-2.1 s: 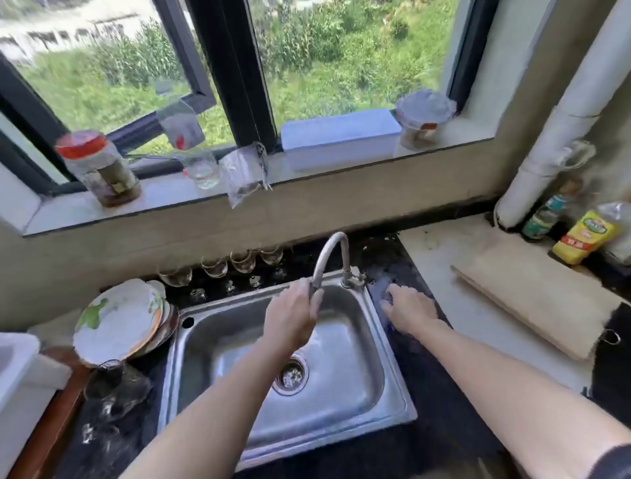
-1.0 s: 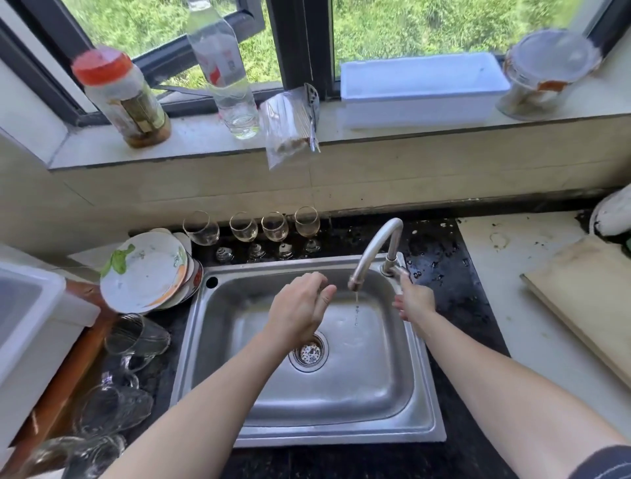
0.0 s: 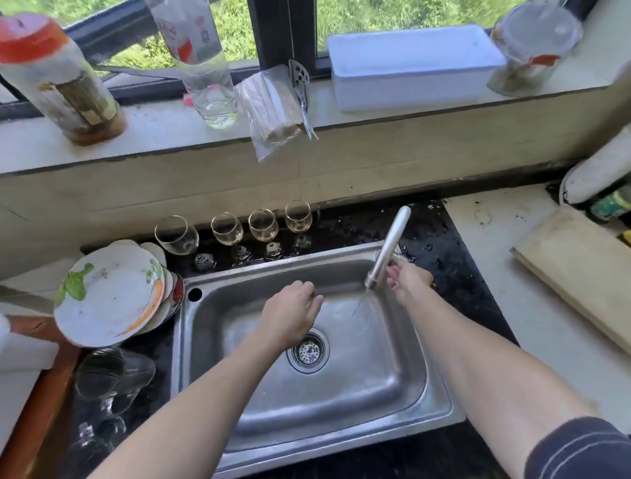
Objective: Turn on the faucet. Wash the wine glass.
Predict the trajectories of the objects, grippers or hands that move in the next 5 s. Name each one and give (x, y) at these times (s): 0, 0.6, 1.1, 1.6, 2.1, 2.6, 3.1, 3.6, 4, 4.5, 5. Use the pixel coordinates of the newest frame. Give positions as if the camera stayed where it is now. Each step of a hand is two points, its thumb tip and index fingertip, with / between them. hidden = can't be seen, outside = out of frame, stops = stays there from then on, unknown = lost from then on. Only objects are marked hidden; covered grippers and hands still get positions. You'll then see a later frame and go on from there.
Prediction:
small clear wine glass: (299, 221) (299, 221) (303, 231) (343, 315) (342, 312) (346, 303) (344, 306) (347, 299) (346, 299) (344, 310) (344, 301)
left hand: (320, 293)/(312, 296) (258, 296)/(253, 297) (244, 304)/(242, 304) (303, 323)/(308, 326) (313, 327)/(315, 332) (319, 326)/(323, 327) (316, 317)/(318, 325) (309, 310)/(318, 330) (319, 314)/(325, 320) (322, 324)/(330, 335) (319, 318)/(328, 327)
right hand: (388, 260)/(387, 262) (290, 237)/(319, 212) (282, 232)/(308, 213) (332, 299)/(357, 299) (334, 316)/(345, 298) (346, 316)/(348, 291) (348, 296)/(356, 299) (358, 297)/(359, 287) (351, 305)/(355, 309) (345, 323)/(354, 329) (347, 322)/(342, 318)

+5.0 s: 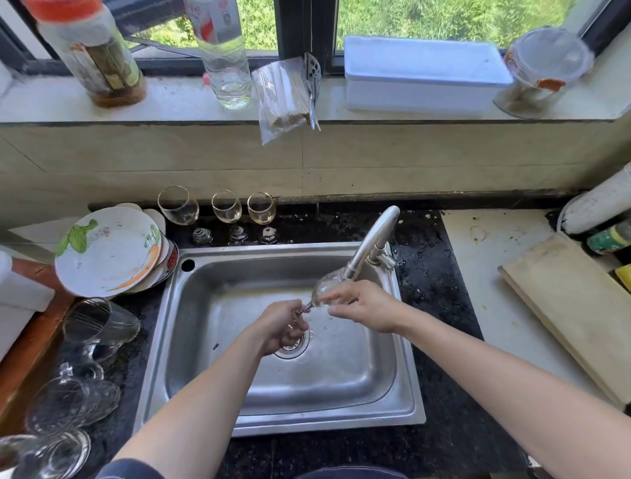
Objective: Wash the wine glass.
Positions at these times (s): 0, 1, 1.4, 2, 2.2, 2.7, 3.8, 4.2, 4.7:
small clear wine glass: (326, 290) (330, 289) (334, 293) (327, 293) (324, 295) (331, 288) (327, 293) (331, 300) (348, 291)
left hand: (300, 303)/(307, 313) (298, 305)/(301, 315) (296, 294)/(295, 298) (290, 282)/(292, 293) (287, 282)/(289, 294) (295, 285)/(295, 300) (292, 301)/(292, 304) (302, 311)/(298, 308) (343, 307)/(343, 305)
right hand: (323, 307)/(320, 304) (324, 290)/(335, 305) (354, 271)/(341, 279) (337, 264)/(336, 285) (325, 276)/(331, 283) (321, 287)/(333, 286) (321, 277)/(332, 288) (322, 286)/(330, 292) (355, 274)/(353, 267)

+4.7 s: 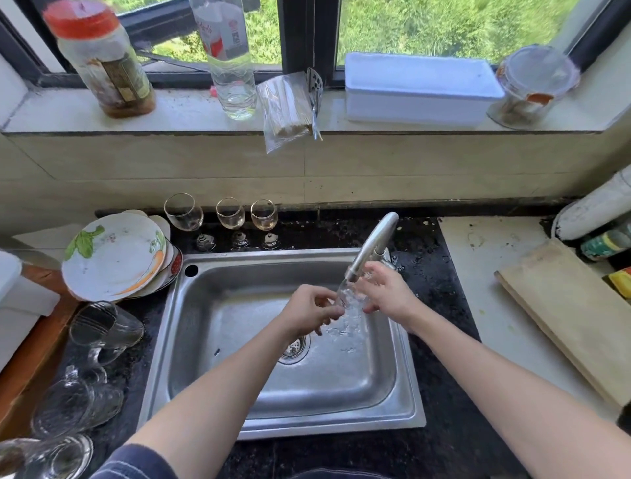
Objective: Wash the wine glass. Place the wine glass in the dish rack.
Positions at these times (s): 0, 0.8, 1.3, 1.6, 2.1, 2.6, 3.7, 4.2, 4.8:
small clear wine glass: (349, 294) (373, 284) (374, 303) (380, 304) (355, 330) (356, 302) (368, 347) outside hidden
left hand: (344, 310)/(343, 308) (350, 291)/(345, 292) (348, 307)/(353, 299) (347, 286)/(351, 281) (353, 291)/(355, 291) (331, 294)/(332, 297) (281, 314)/(284, 314) outside unknown
right hand: (355, 278)/(353, 271) (366, 296)/(374, 273) (369, 310)/(378, 283) (393, 299)/(391, 301) (363, 332)/(348, 349) (367, 292)/(373, 286) (348, 352)/(359, 354) outside unknown

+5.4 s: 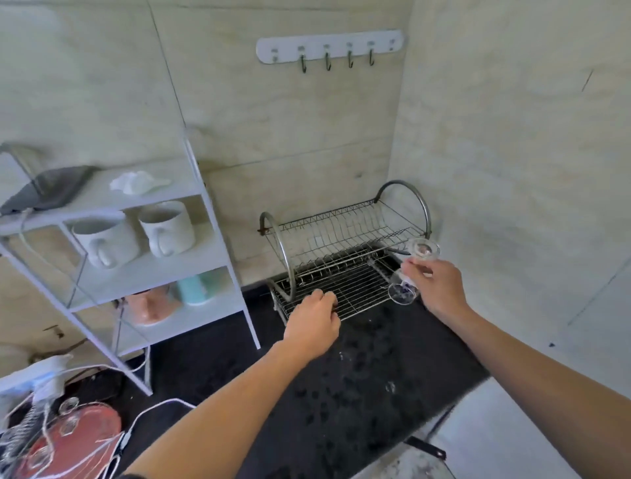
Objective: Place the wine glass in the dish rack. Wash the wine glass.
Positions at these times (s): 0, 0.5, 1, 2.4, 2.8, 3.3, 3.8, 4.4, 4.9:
small clear wine glass: (409, 275) (393, 205) (385, 215) hidden hidden hidden hidden hidden hidden
left hand: (334, 308)/(335, 301) (350, 256)/(337, 248) (349, 260)/(336, 260) unknown
right hand: (403, 264)/(402, 264) (384, 201)/(385, 204) (379, 209)/(381, 215) unknown

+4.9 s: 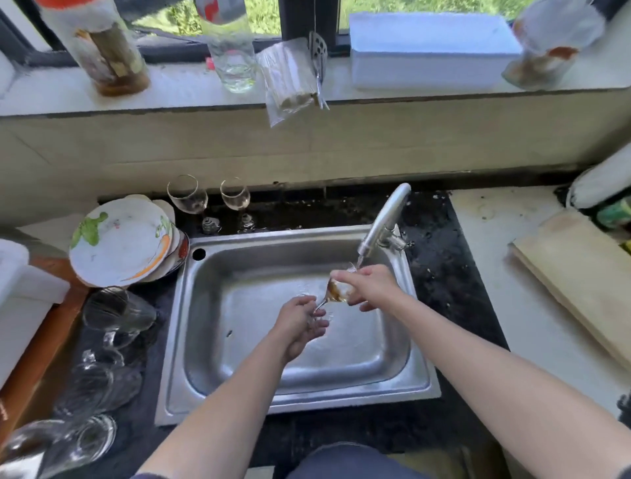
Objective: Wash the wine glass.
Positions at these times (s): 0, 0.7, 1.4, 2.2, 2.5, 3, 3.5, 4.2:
small clear wine glass: (338, 289) (340, 285) (338, 281) (339, 278) (337, 268) (330, 263) (338, 274) (339, 275)
left hand: (314, 306)/(317, 301) (314, 303)/(315, 299) (314, 299)/(315, 302) (311, 301)/(313, 306) (317, 301)/(318, 302) (303, 260)/(296, 266) (309, 288)/(312, 289) (316, 299)/(319, 302)
right hand: (330, 275)/(346, 282) (340, 280)/(353, 273) (342, 281)/(345, 259) (348, 269)/(344, 260) (345, 269)/(348, 258) (344, 280)/(345, 274) (349, 266)/(348, 276) (342, 274)/(347, 286)

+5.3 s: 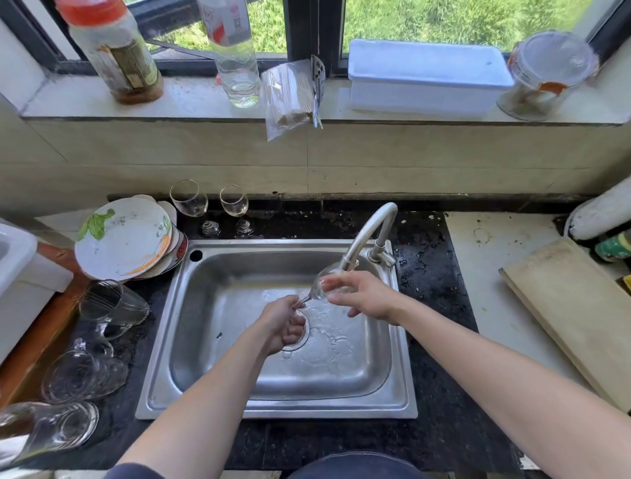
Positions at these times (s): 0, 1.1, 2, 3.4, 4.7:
left hand: (300, 299)/(302, 307) (287, 298)/(288, 301) (289, 279)/(290, 290) (297, 282)/(296, 291) (295, 283)/(303, 287)
right hand: (325, 296)/(323, 291) (343, 258)/(335, 275) (319, 286)/(328, 280) (352, 265)/(347, 278) (332, 271)/(332, 284)

